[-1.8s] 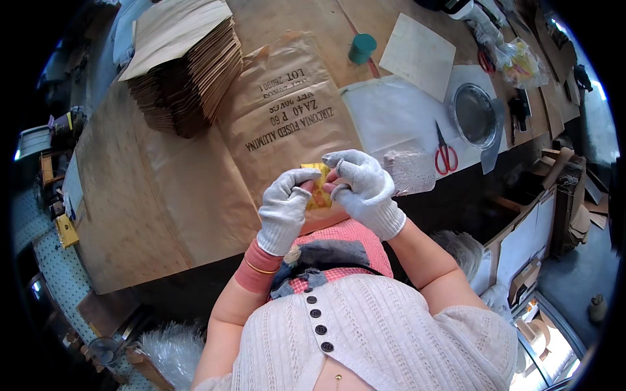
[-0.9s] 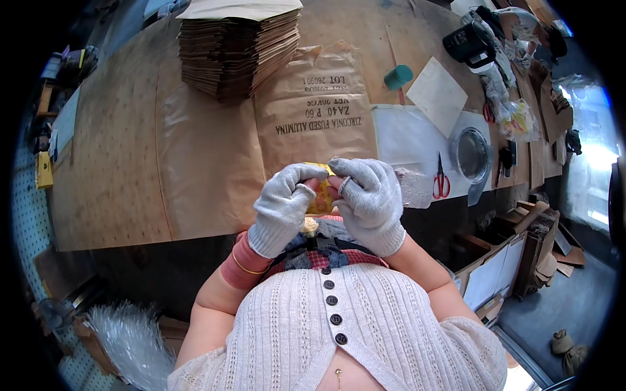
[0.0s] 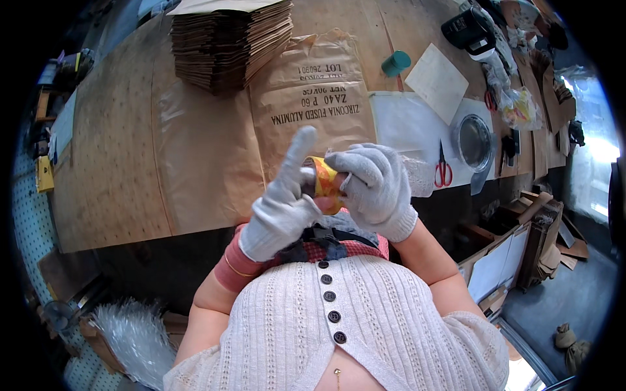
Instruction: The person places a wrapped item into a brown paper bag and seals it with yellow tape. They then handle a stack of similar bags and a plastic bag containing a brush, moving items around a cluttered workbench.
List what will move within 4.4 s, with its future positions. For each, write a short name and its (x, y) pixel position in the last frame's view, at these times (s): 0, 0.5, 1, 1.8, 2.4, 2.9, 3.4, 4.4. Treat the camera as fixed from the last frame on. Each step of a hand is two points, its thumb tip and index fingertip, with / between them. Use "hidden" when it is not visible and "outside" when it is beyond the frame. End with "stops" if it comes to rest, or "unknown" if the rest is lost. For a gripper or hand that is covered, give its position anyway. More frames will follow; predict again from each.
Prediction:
yellow tape roll: (324, 185) (322, 182) (324, 179) (302, 154) (299, 144) stops
stack of brown paper bags: (230, 35) (230, 35) (230, 35) (230, 35) (230, 35) (237, 34) (236, 31) (242, 40)
left hand: (336, 199)/(315, 136) (320, 190)/(300, 137) (320, 195)/(314, 140) (294, 157)/(290, 131) (257, 118)/(258, 112) (174, 96)/(203, 96) (161, 80)/(192, 72) unknown
right hand: (340, 181)/(337, 165) (343, 185)/(345, 171) (341, 185)/(337, 170) (318, 154)/(313, 144) (297, 74)/(297, 77) (305, 40)/(298, 56) (312, 37)/(301, 51) outside/(291, 2)

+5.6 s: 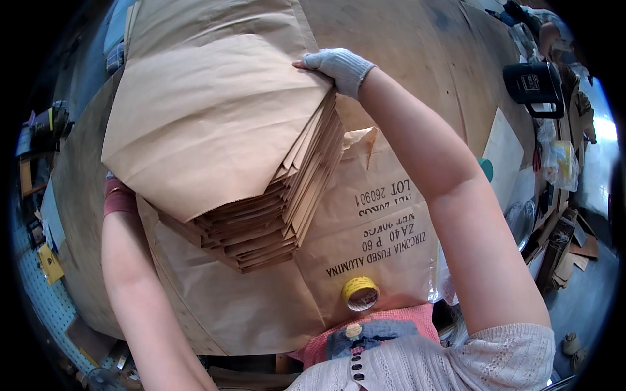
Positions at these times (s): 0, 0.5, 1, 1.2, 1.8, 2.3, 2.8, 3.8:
yellow tape roll: (360, 293) (360, 293) (360, 293) (360, 293) (360, 293) (360, 291) (383, 313) (376, 222)
stack of brown paper bags: (225, 137) (227, 137) (233, 134) (232, 134) (256, 175) stops
left hand: (116, 134)/(132, 129) (115, 142)/(131, 136) (119, 140)/(134, 135) (118, 144)/(134, 138) (232, 287)/(220, 275) (355, 318)/(363, 308) (368, 339)/(382, 327) (380, 227)/(372, 237)
right hand: (294, 59)/(295, 67) (296, 59)/(297, 65) (297, 62)/(299, 67) (297, 70)/(303, 72) (384, 227)/(383, 221) (399, 303)/(398, 297) (421, 321)/(420, 305) (392, 157)/(393, 153)

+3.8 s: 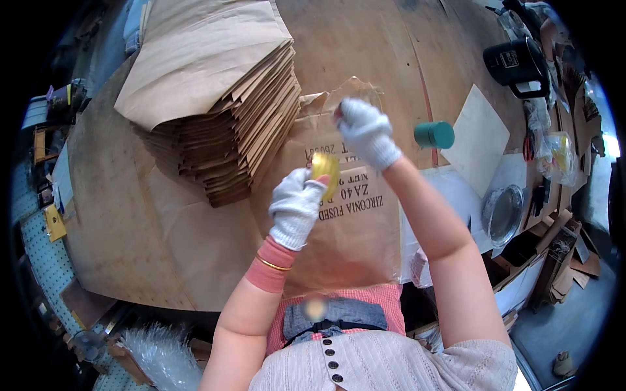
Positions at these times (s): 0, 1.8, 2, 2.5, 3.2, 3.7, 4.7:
yellow tape roll: (325, 176) (343, 206) (340, 212) (307, 229) (322, 169) (330, 199) (320, 155)
left hand: (322, 175)/(316, 186) (346, 231)/(337, 210) (337, 232)/(325, 220) (254, 228)/(310, 212) (318, 208)/(305, 177) (327, 213)/(325, 194) (315, 134)/(319, 145)
right hand: (339, 115)/(341, 113) (387, 168)/(385, 161) (378, 147)/(382, 144) (375, 132)/(359, 128) (346, 219)/(338, 204) (353, 150)/(350, 141) (335, 76)/(334, 72)

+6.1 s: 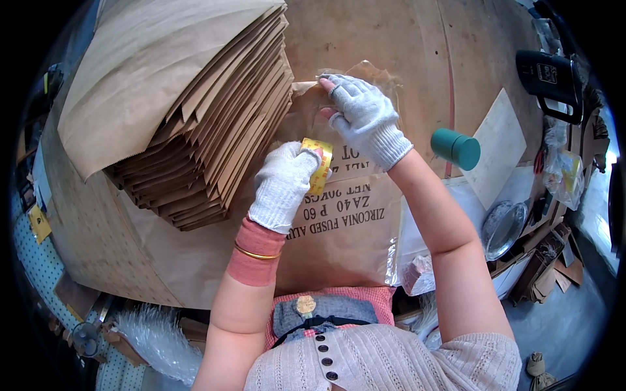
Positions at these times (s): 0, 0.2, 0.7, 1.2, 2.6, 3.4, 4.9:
yellow tape roll: (315, 164) (313, 167) (312, 163) (304, 176) (296, 168) (302, 174) (300, 176)
red-handled scissors: hidden hidden hidden hidden (446, 233) (371, 172) hidden
left hand: (315, 151)/(319, 155) (314, 155)/(318, 159) (315, 167)/(316, 165) (308, 166)/(301, 163) (297, 146)/(300, 144) (309, 155)/(309, 150) (305, 155)/(307, 153)
right hand: (326, 115)/(327, 82) (321, 117)/(324, 79) (316, 118)/(321, 80) (310, 122)/(318, 80) (444, 241)/(449, 230) (358, 180)/(375, 179) (426, 215)/(428, 199)

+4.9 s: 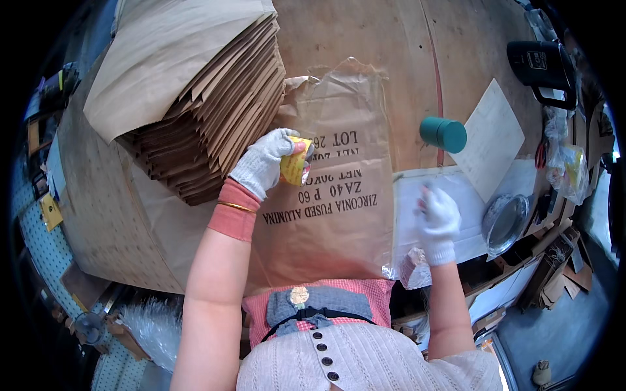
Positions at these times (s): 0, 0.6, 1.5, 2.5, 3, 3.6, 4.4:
yellow tape roll: (296, 161) (292, 186) (289, 258) outside outside outside outside
left hand: (301, 142)/(304, 141) (291, 162)/(296, 164) (292, 238)/(295, 225) (298, 381)/(291, 358) outside/(294, 378) outside/(270, 390) outside
right hand: (422, 206)/(423, 189) (307, 121)/(308, 81) (301, 112)/(311, 73) (312, 381)/(305, 390) (318, 385)/outside (313, 390)/outside outside

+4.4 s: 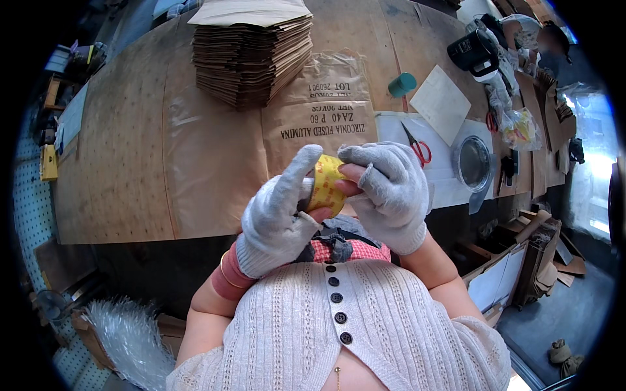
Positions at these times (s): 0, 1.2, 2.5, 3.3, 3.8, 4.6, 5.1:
yellow tape roll: (325, 186) (319, 195) (485, 232) (500, 138) stops
left hand: (324, 211)/(312, 148) (321, 221)/(324, 165) (349, 176)/(341, 138) (325, 182)/(315, 135) (327, 180)/(322, 135) (353, 168)/(347, 134) (402, 156)/(404, 150)
right hand: (348, 187)/(347, 173) (340, 191)/(343, 184) (479, 244)/(481, 244) (499, 144)/(498, 142) (463, 198)/(457, 196) (456, 186)/(455, 183) (457, 190)/(456, 186)

